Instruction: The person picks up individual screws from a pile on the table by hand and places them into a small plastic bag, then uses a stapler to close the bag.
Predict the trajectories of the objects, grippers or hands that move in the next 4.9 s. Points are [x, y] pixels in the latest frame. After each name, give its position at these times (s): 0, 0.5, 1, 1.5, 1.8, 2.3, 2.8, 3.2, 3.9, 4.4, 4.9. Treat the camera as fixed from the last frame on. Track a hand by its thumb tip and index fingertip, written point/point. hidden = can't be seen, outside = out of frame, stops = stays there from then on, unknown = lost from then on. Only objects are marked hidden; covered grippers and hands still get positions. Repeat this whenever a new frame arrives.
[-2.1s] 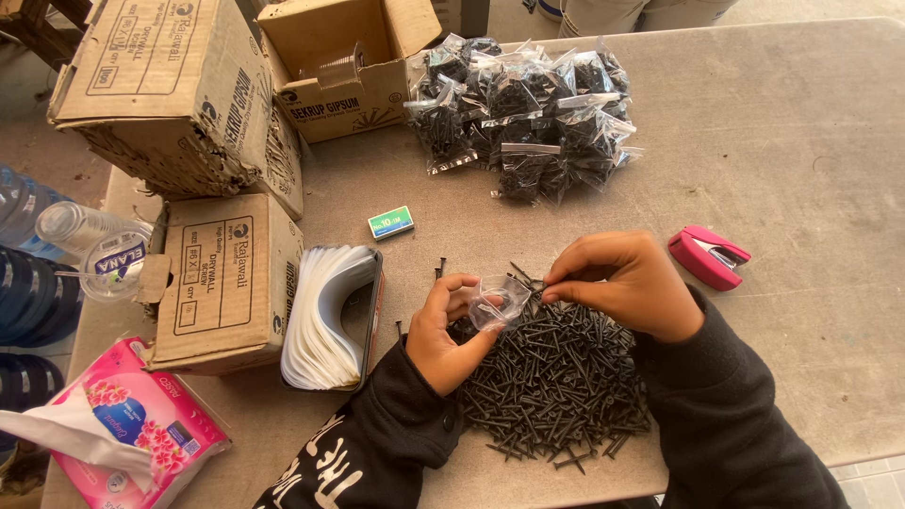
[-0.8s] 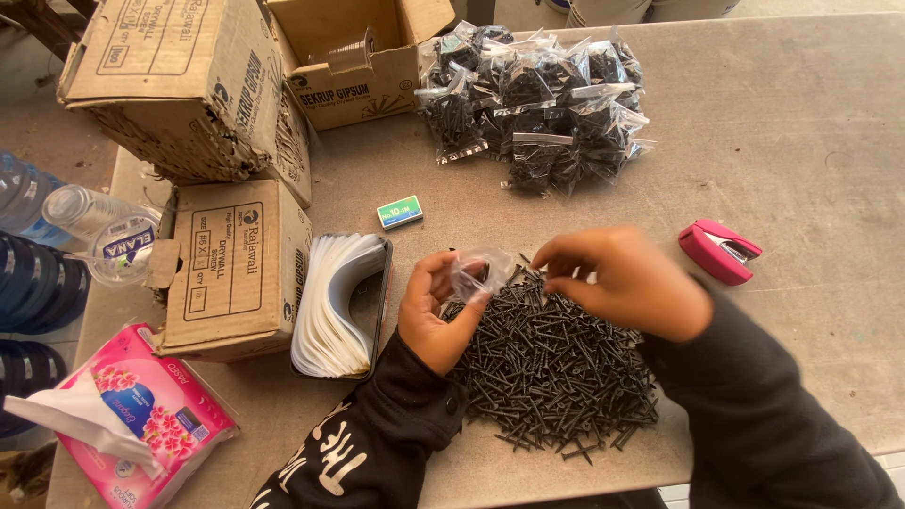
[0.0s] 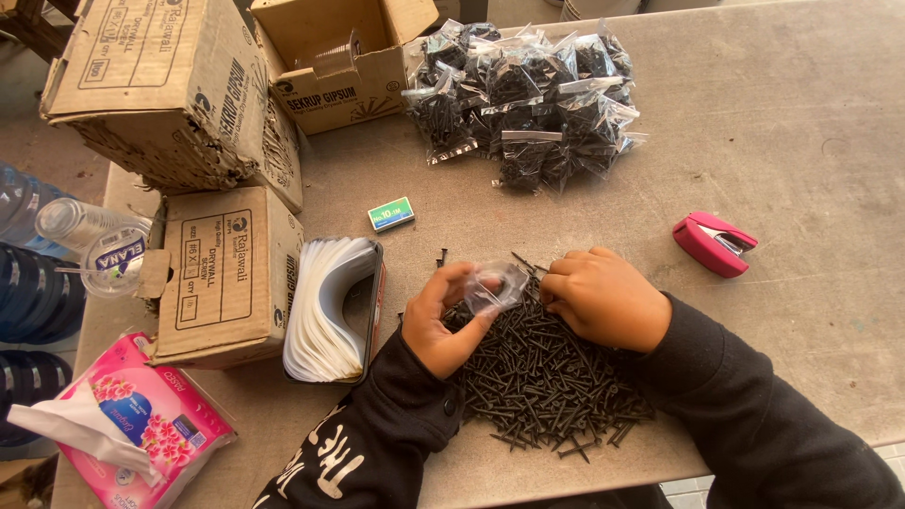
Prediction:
small clear plastic bag: [491, 288] [498, 297] [504, 296] [493, 307] [511, 303] [507, 302] [484, 288] [486, 288] [498, 302] [491, 302] [490, 302]
left hand: [501, 312]/[481, 274] [497, 316]/[492, 282] [509, 321]/[493, 278] [515, 325]/[499, 279] [509, 324]/[489, 260] [517, 332]/[492, 264] [491, 306]/[477, 290] [488, 308]/[477, 291] [501, 316]/[489, 295] [511, 316]/[499, 283] [505, 317]/[495, 281]
right hand: [550, 312]/[558, 303] [567, 295]/[569, 291] [549, 276]/[547, 262] [519, 299]/[517, 293] [545, 312]/[534, 291] [530, 312]/[523, 289] [533, 311]/[534, 277] [534, 313]/[536, 296] [537, 295]/[541, 278] [505, 319]/[505, 302] [507, 303]/[509, 297]

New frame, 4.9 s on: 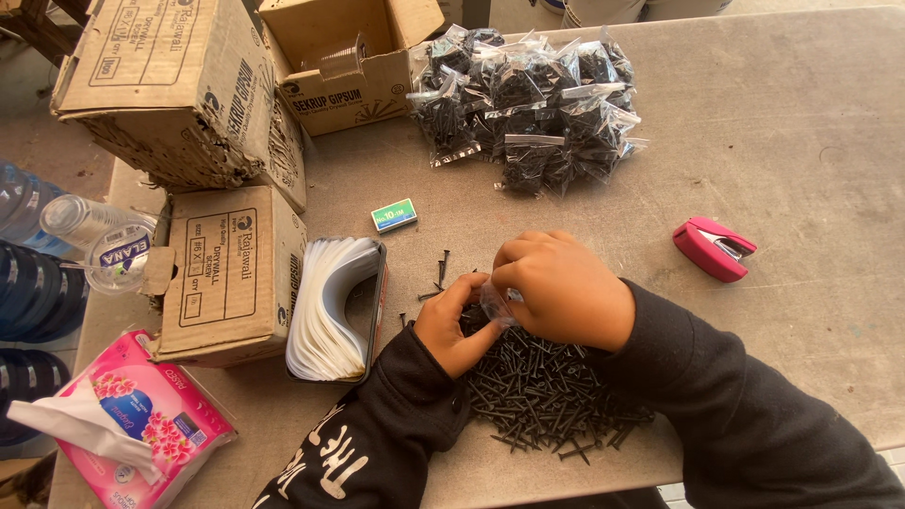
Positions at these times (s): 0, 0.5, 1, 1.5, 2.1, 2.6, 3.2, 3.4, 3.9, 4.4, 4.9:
left hand: [507, 319]/[497, 283] [509, 319]/[501, 286] [499, 316]/[484, 268] [502, 316]/[487, 263] [510, 321]/[492, 264] [517, 322]/[501, 273] [505, 313]/[492, 270] [507, 316]/[497, 274] [512, 318]/[506, 269] [521, 321]/[510, 267] [510, 313]/[505, 278]
right hand: [509, 305]/[511, 300] [530, 304]/[535, 301] [532, 304]/[532, 289] [554, 269]/[549, 262] [513, 304]/[503, 289] [511, 317]/[501, 291] [527, 283]/[530, 280] [533, 282]/[533, 275] [523, 286]/[513, 272] [514, 315]/[502, 300] [522, 287]/[513, 279]

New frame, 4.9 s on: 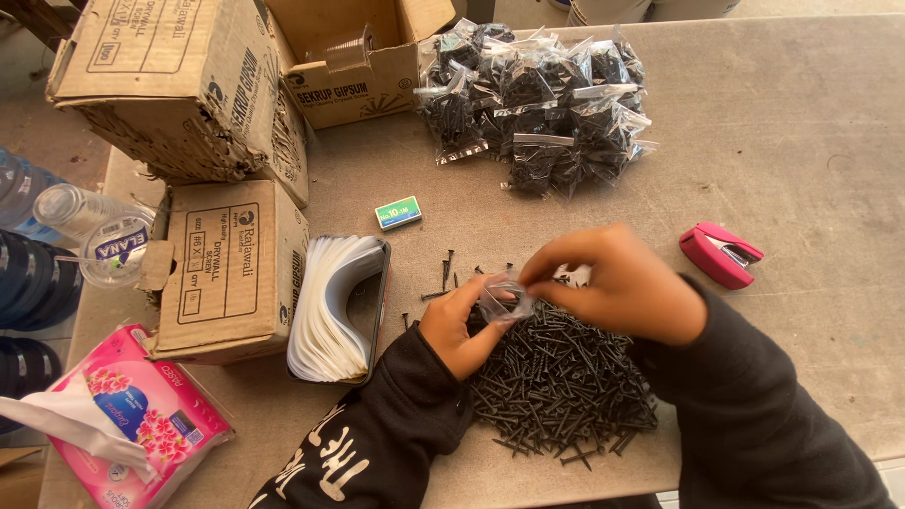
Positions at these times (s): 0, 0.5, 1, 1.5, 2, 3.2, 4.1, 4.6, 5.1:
left hand: [516, 316]/[511, 281] [511, 326]/[494, 268] [513, 319]/[502, 293] [515, 320]/[504, 295] [511, 315]/[498, 294] [518, 320]/[508, 292] [506, 312]/[495, 288] stops
right hand: [530, 292]/[521, 283] [544, 311]/[547, 298] [573, 286]/[569, 280] [517, 293]/[522, 291] [549, 267]/[546, 263] [513, 298]/[523, 300] [549, 330]/[554, 321] [553, 291]/[552, 287] [556, 279]/[543, 263]

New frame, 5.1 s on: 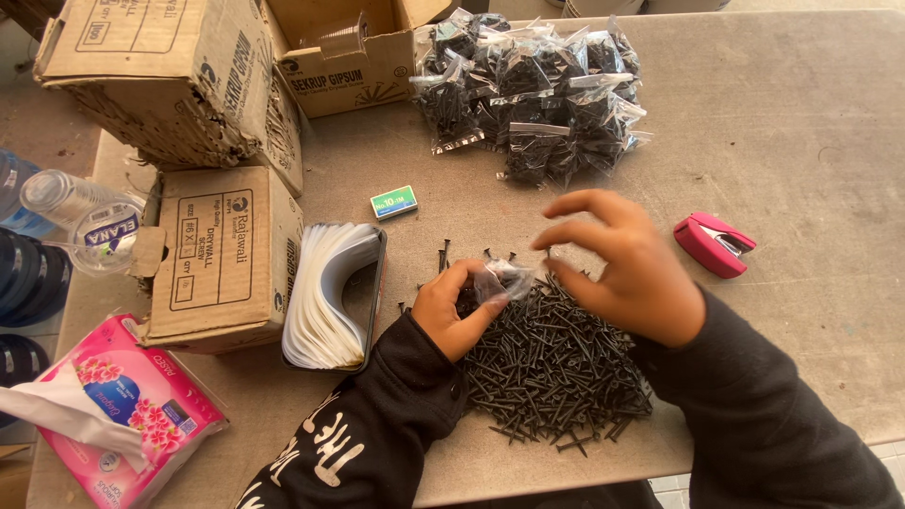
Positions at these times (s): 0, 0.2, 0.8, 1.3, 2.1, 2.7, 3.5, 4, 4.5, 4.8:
small clear plastic bag: [499, 284] [501, 279] [506, 293] [510, 296] stops
left hand: [504, 299]/[492, 277] [503, 300]/[487, 258] [486, 291]/[493, 291] [492, 296]/[501, 296] [497, 299]/[504, 297] [498, 304]/[505, 300] [500, 300]/[501, 298] [505, 305]/[504, 299] [501, 318]/[509, 314] [497, 308]/[508, 306]
right hand: [551, 265]/[538, 249] [542, 301]/[535, 284] [565, 288]/[562, 287] [514, 308]/[505, 287] [549, 248]/[546, 258] [549, 276]/[536, 263] [554, 261]/[539, 267] [552, 283]/[552, 275] [555, 268]/[556, 268] [560, 275]/[559, 268]

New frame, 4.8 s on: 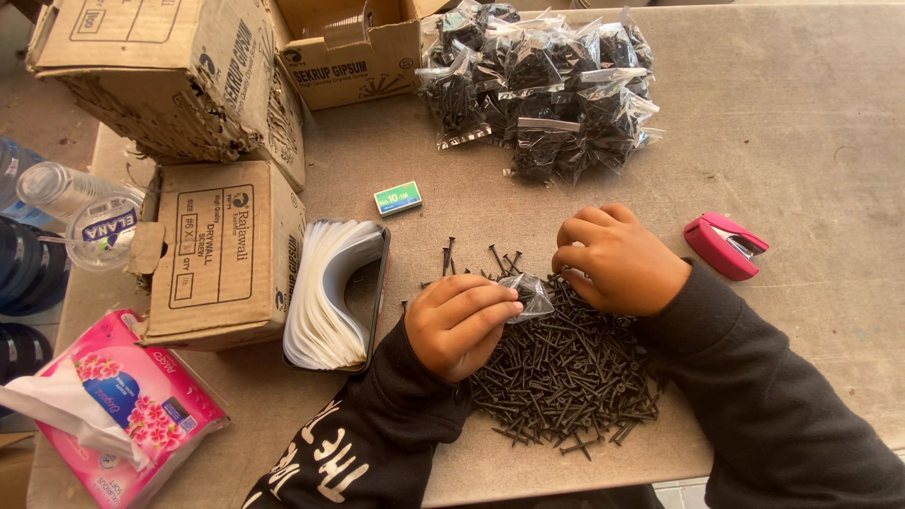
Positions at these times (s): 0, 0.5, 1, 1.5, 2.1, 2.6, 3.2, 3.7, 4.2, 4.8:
small clear plastic bag: [526, 297] [528, 300] [525, 293] [503, 298] [517, 288] stops
right hand: [569, 274]/[569, 267] [563, 287]/[567, 275] [557, 276]/[569, 279] [533, 296]/[533, 286] [573, 258]/[576, 254] [549, 286]/[558, 282] [555, 291]/[565, 285] [564, 259]/[559, 262] [566, 286]/[575, 281] [550, 276]/[548, 269]

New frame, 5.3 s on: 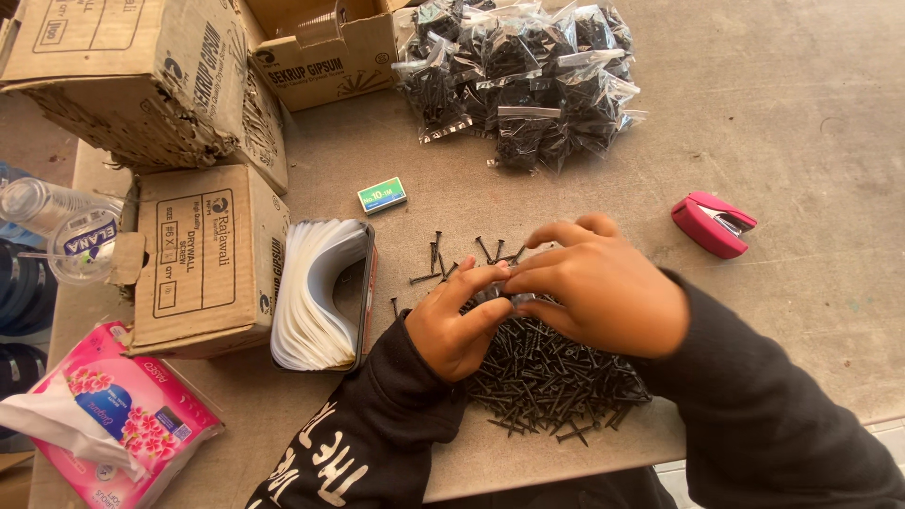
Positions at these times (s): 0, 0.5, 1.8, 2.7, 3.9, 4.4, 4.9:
small clear plastic bag: [496, 294] [526, 308] [506, 311] [495, 294] [496, 289] [494, 295] [500, 301]
left hand: [506, 314]/[511, 308] [507, 321]/[517, 318] [529, 332]/[505, 268] [516, 299]/[499, 288] [516, 309]/[500, 274] [520, 307]/[506, 273] [522, 319]/[513, 273]
right hand: [519, 308]/[518, 295] [589, 317]/[574, 316] [527, 287]/[522, 288] [563, 314]/[557, 302] [533, 312]/[539, 301] [509, 288]/[510, 279] [526, 304]/[501, 301]

